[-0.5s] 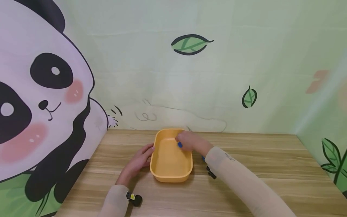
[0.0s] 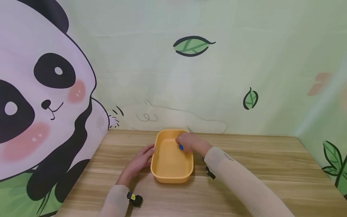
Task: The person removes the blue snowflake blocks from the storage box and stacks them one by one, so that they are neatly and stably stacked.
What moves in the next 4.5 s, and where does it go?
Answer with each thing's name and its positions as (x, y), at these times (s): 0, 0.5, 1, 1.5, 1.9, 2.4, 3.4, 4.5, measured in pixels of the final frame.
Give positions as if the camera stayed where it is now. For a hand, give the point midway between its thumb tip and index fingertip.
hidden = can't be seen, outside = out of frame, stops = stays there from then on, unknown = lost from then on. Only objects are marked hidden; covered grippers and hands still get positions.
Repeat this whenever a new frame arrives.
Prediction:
blue snowflake block: (181, 147) (181, 148) (181, 148) (181, 148) (180, 147) (178, 146) (208, 152) (208, 156)
right hand: (180, 143) (179, 144) (179, 144) (179, 144) (178, 144) (175, 143) (203, 149) (202, 152)

